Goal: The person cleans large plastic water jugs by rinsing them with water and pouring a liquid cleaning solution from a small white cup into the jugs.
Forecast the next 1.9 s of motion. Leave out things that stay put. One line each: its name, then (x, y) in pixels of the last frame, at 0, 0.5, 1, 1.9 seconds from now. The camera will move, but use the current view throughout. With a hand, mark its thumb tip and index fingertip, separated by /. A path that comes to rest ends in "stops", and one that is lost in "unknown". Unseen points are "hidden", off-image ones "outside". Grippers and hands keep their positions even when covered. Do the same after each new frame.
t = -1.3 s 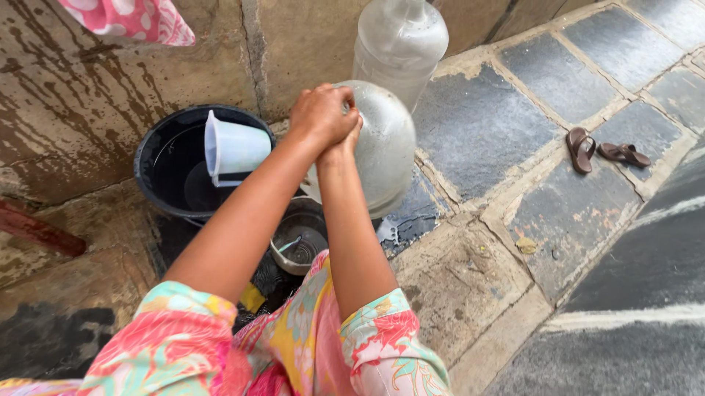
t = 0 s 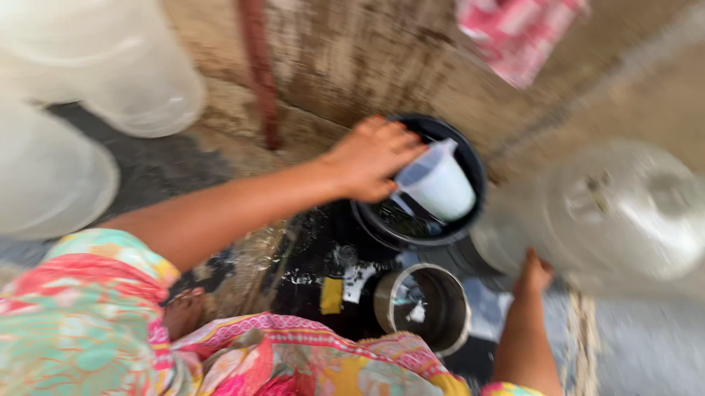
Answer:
large clear plastic water jug: (584, 218) (493, 158) stops
large clear plastic water jug with an X mark: (44, 171) (44, 171) (92, 184) (244, 226)
right hand: (531, 241)/(540, 240) (510, 254)/(523, 242) (430, 190)/(442, 179) (389, 248)/(399, 258)

